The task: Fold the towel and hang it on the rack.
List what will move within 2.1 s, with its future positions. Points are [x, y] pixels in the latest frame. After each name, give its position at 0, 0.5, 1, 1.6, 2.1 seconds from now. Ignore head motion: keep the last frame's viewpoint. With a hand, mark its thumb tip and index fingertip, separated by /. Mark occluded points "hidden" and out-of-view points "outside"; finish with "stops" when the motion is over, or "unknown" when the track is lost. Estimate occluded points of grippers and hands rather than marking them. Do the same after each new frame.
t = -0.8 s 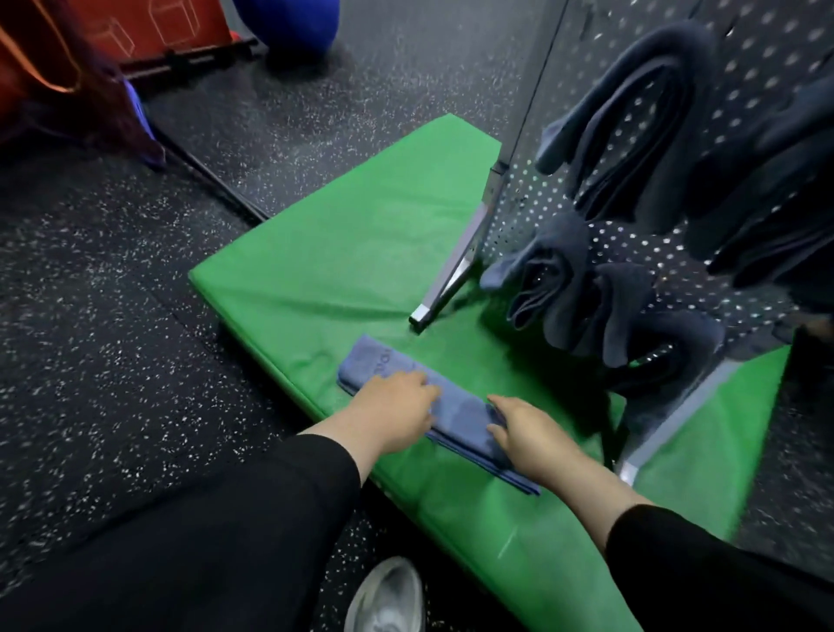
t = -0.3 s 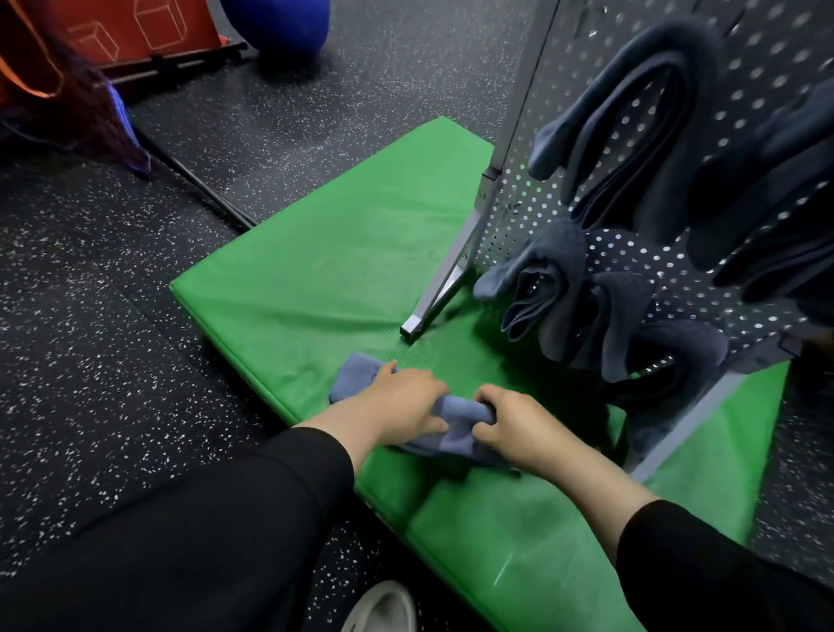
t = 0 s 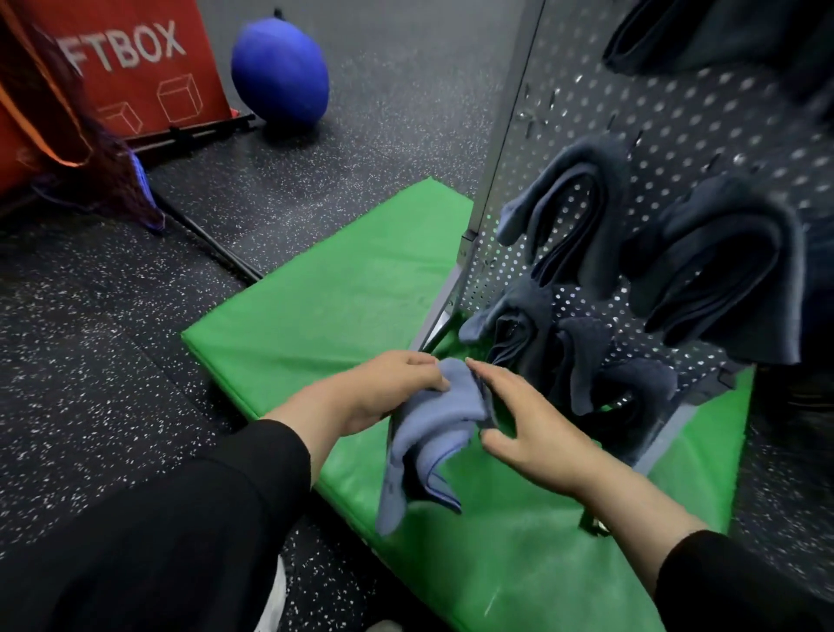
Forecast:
folded blue-grey towel: [437, 420] [469, 360] [587, 127] hidden hidden
left hand: [452, 391]/[447, 390] [466, 316]/[464, 274] [543, 166]/outside unknown
right hand: [483, 434]/[467, 366] [505, 348]/[493, 327] [612, 106]/[641, 106] unknown

